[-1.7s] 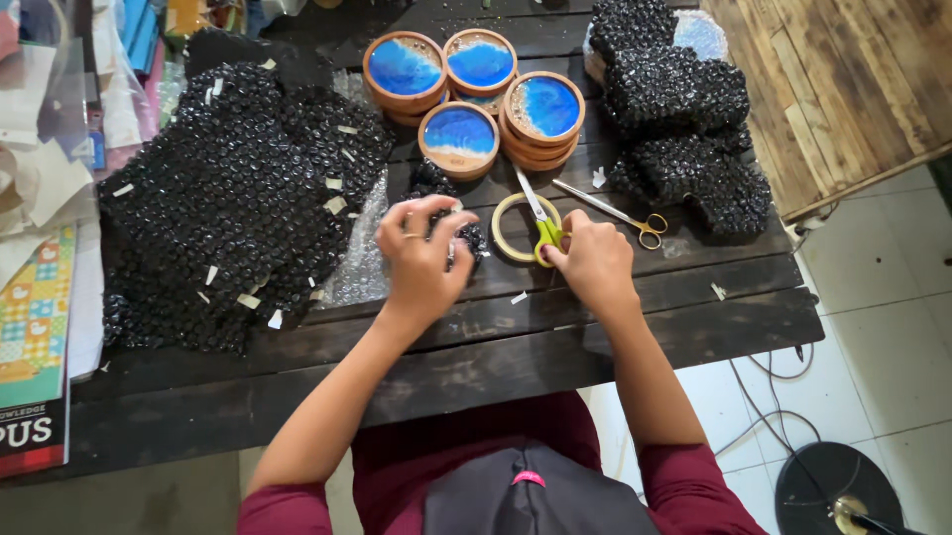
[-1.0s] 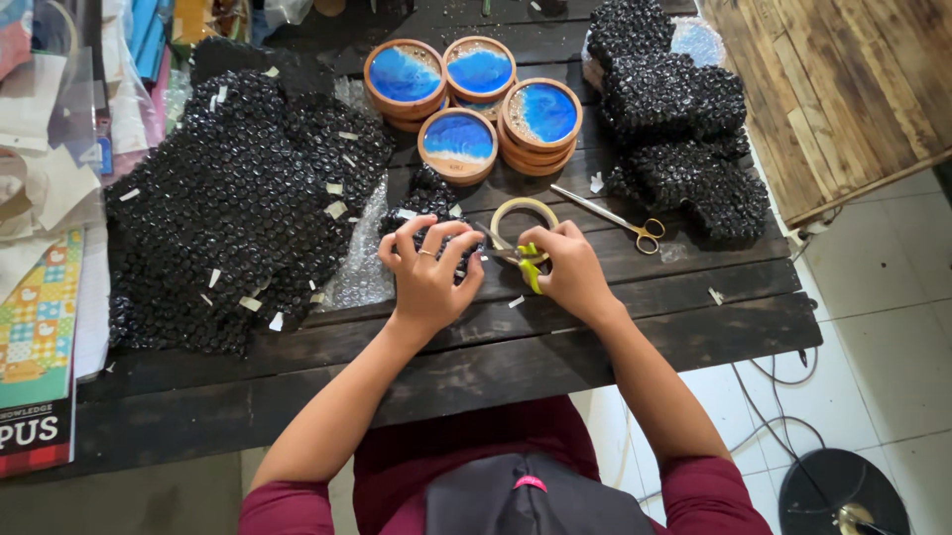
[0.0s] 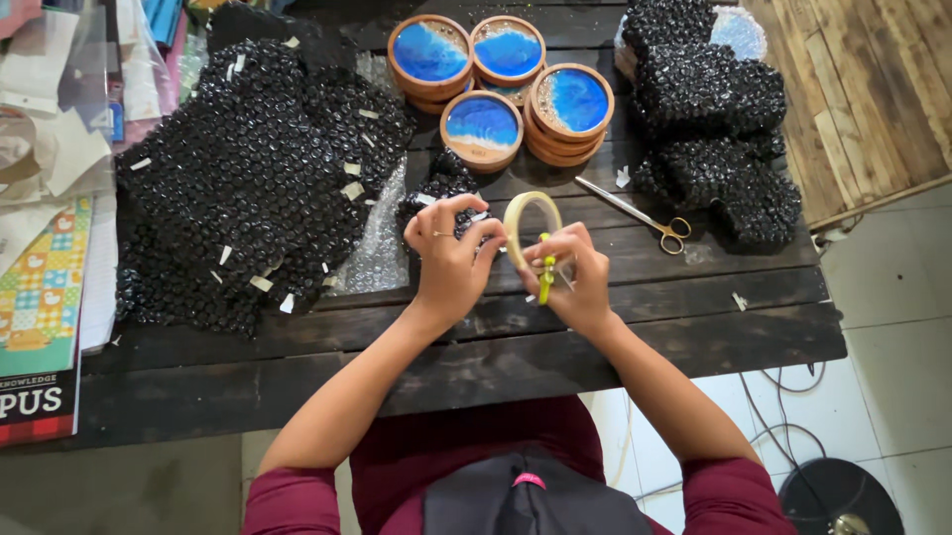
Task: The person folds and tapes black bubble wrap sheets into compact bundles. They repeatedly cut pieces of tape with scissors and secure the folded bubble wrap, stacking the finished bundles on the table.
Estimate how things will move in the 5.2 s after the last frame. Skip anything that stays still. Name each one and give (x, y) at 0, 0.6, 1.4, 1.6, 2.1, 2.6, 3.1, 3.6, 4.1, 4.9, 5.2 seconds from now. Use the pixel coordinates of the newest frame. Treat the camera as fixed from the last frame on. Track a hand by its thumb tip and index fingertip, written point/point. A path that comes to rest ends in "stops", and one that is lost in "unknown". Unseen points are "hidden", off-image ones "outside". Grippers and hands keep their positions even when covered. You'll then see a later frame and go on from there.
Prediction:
yellow-green handled scissors: (550, 273) (580, 234) (587, 231) (586, 228) (594, 248) (554, 239) (589, 219) (558, 210) stops
roll of cream tape: (533, 233) (531, 236) (546, 248) (544, 247) (533, 236) (560, 206) stops
small black bubble wrap bundle: (449, 214) (450, 230) (450, 230) (450, 230) (450, 230) (450, 230) (450, 230) (450, 230) (450, 230) (455, 234) (454, 246)
small piece of tape: hidden hidden hidden hidden hidden (490, 177) (464, 215) (472, 228) (479, 231) (484, 223) (473, 249)
left hand: (505, 234)/(497, 236) (529, 203)/(524, 197) (557, 225)/(552, 220) (556, 223)/(550, 218) (533, 186)/(534, 183) (492, 171)/(493, 170) (455, 207)/(455, 208) (466, 226)/(463, 223) (470, 231)/(465, 230) (442, 226)/(395, 183) (448, 228)/(438, 219)
right hand: (517, 270)/(536, 263) (544, 265)/(565, 221) (618, 257)/(601, 224) (603, 265)/(602, 224) (567, 305)/(575, 229) (557, 243)/(562, 217) (604, 240)/(620, 209) (520, 224)/(521, 209) (482, 240)/(484, 236) (485, 222)/(484, 221) (474, 240)/(476, 244)

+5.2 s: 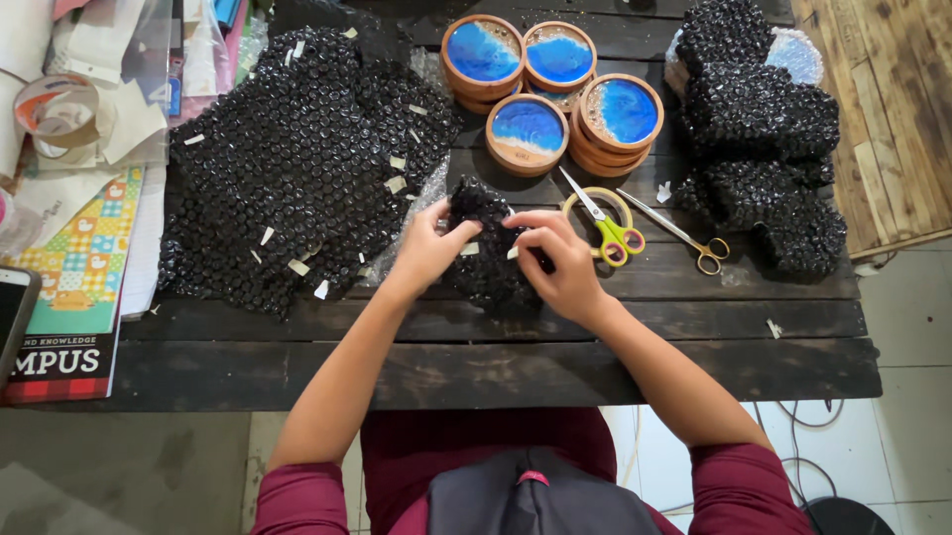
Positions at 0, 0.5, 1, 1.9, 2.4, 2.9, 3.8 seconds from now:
small black bubble wrap bundle: (495, 248) (511, 253) (528, 250) (513, 272) stops
small piece of tape: (513, 253) (541, 254) (564, 220) (517, 251) (527, 241) (538, 254) (498, 253)
left hand: (484, 229)/(474, 219) (508, 242)/(474, 220) (521, 252)/(519, 232) (485, 242)/(492, 220) (497, 276)/(494, 240) (502, 323)/(503, 252) (532, 312)/(505, 266)
right hand: (515, 244)/(516, 248) (546, 246)/(542, 253) (565, 217)/(561, 225) (519, 242)/(518, 243) (535, 238)/(521, 240) (538, 251)/(541, 254) (502, 253)/(513, 251)

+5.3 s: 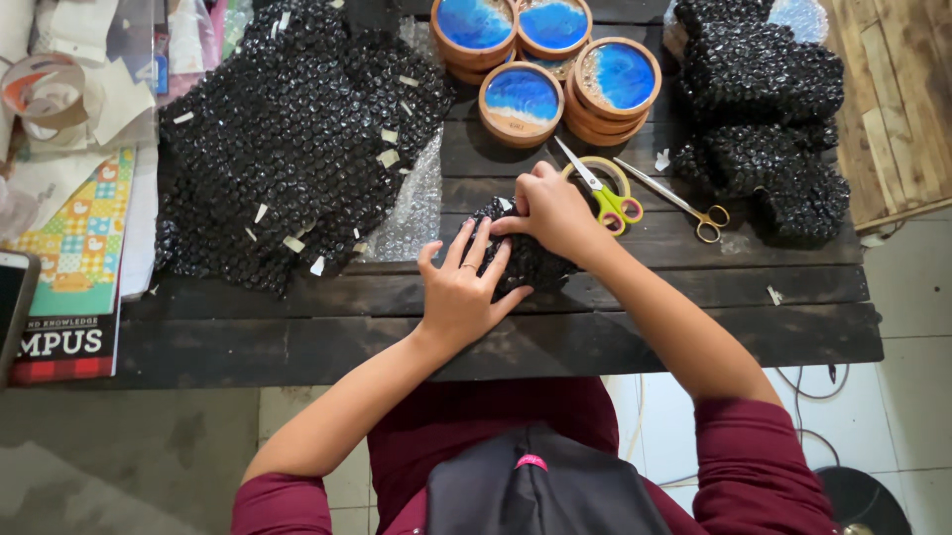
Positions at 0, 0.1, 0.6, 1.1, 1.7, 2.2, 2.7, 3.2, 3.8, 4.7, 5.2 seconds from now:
small black bubble wrap bundle: (516, 250) (517, 250) (500, 213) (526, 198) (508, 197) (498, 214) (494, 218) (493, 219) (490, 220) (485, 227) (483, 225)
left hand: (531, 284)/(509, 245) (531, 284)/(508, 244) (513, 240)/(483, 202) (493, 195)/(488, 220) (477, 196)/(496, 193) (467, 212)/(483, 220) (518, 248)/(511, 243) (512, 243)/(506, 243) (520, 267)/(506, 226) (491, 246)/(491, 210) (479, 272)/(475, 245)
right hand: (493, 235)/(527, 213) (492, 234)/(528, 212) (601, 162)/(597, 161) (560, 199)/(584, 153) (552, 225)/(575, 185) (535, 231)/(535, 231) (528, 237)/(531, 235) (529, 238)/(530, 239) (515, 230)/(526, 213) (518, 240)/(517, 210) (516, 226)/(511, 218)

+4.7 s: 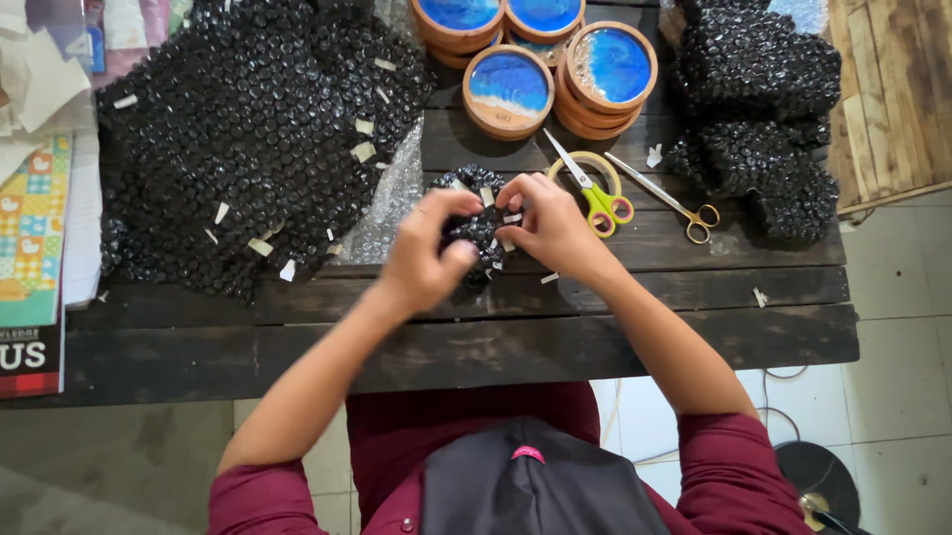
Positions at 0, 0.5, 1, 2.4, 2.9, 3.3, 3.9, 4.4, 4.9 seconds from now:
left hand: (477, 248)/(477, 209) (463, 274)/(459, 247) (461, 247)/(456, 224) (464, 246)/(455, 240) (462, 244)/(455, 243) (459, 235)/(456, 232) (473, 250)/(466, 242) (474, 251)/(469, 243) (469, 251)/(455, 230)
right hand: (504, 236)/(503, 205) (503, 225)/(497, 217) (481, 242)/(476, 240) (460, 265)/(463, 265) (442, 268)/(453, 281) (439, 280)/(433, 267) (486, 280)/(461, 277) (494, 225)/(498, 217) (474, 238)/(482, 216)

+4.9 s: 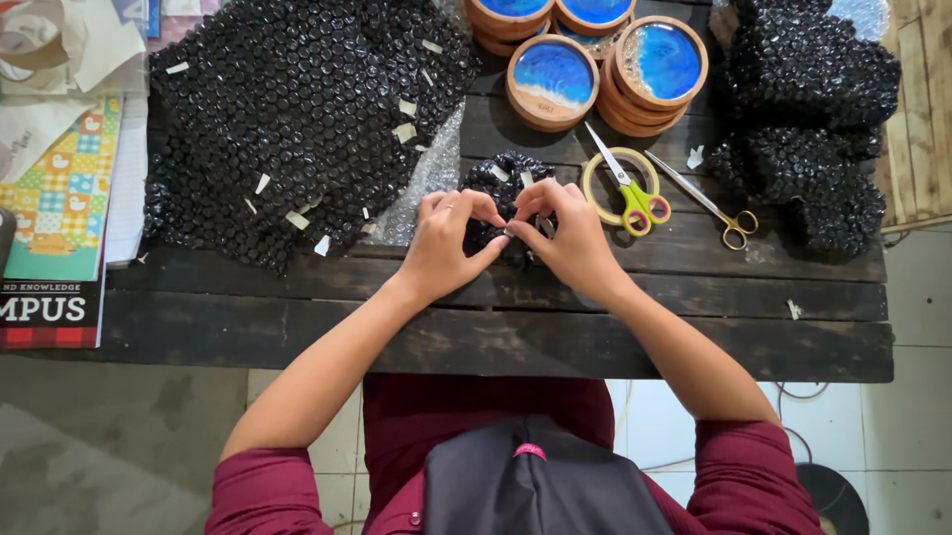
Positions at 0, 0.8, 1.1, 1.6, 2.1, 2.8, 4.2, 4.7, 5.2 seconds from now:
yellow-green handled scissors: (629, 186) (629, 186) (629, 186) (629, 186) (629, 186) (627, 188) (675, 149) (692, 238) (667, 206)
roll of cream tape: (620, 186) (620, 186) (620, 186) (620, 186) (620, 186) (620, 186) (645, 181) (608, 201) (610, 206)
left hand: (502, 239)/(491, 217) (504, 237)/(498, 230) (505, 237)/(498, 229) (504, 238)/(493, 225) (508, 258)/(506, 240) (534, 220)/(540, 209) (648, 153)/(624, 156) (628, 170)/(628, 160) (612, 179)/(619, 184)
right hand: (509, 227)/(519, 205) (507, 215)/(519, 211) (507, 221)/(529, 188) (505, 233)/(520, 225) (575, 245)/(550, 220) (640, 220)/(656, 186) (646, 161)/(691, 146) (660, 272)/(687, 211) (704, 237)/(691, 195)

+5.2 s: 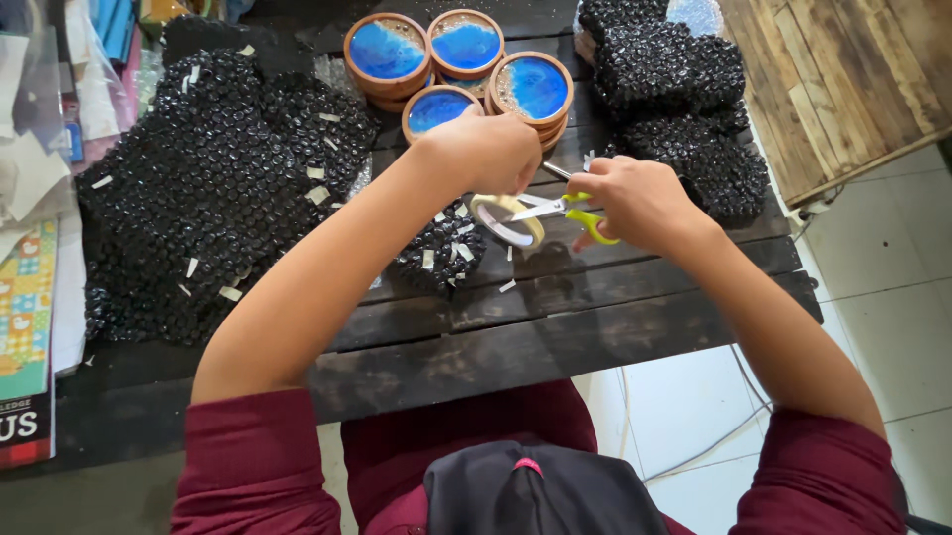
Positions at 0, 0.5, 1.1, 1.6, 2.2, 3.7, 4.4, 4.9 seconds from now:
yellow-green handled scissors: (562, 210) (563, 210) (557, 211) (555, 207) (558, 212) (612, 206) (551, 211) (537, 219)
roll of cream tape: (507, 220) (510, 217) (511, 226) (515, 237) (517, 238) (521, 225) stops
small piece of tape: hidden hidden hidden hidden hidden (492, 181) (437, 232) (443, 234)
left hand: (506, 197)/(512, 199) (513, 163)/(511, 180) (529, 194)/(518, 171) (522, 194)/(515, 194) (528, 194)/(527, 195) (482, 187)/(486, 182) (437, 233)/(435, 233) (436, 234)/(433, 226)
right hand: (603, 230)/(579, 195) (601, 233)/(580, 202) (575, 247)/(574, 206) (585, 241)/(572, 203) (595, 235)/(574, 203) (582, 212)/(611, 206) (563, 249)/(567, 222) (442, 248)/(447, 219)

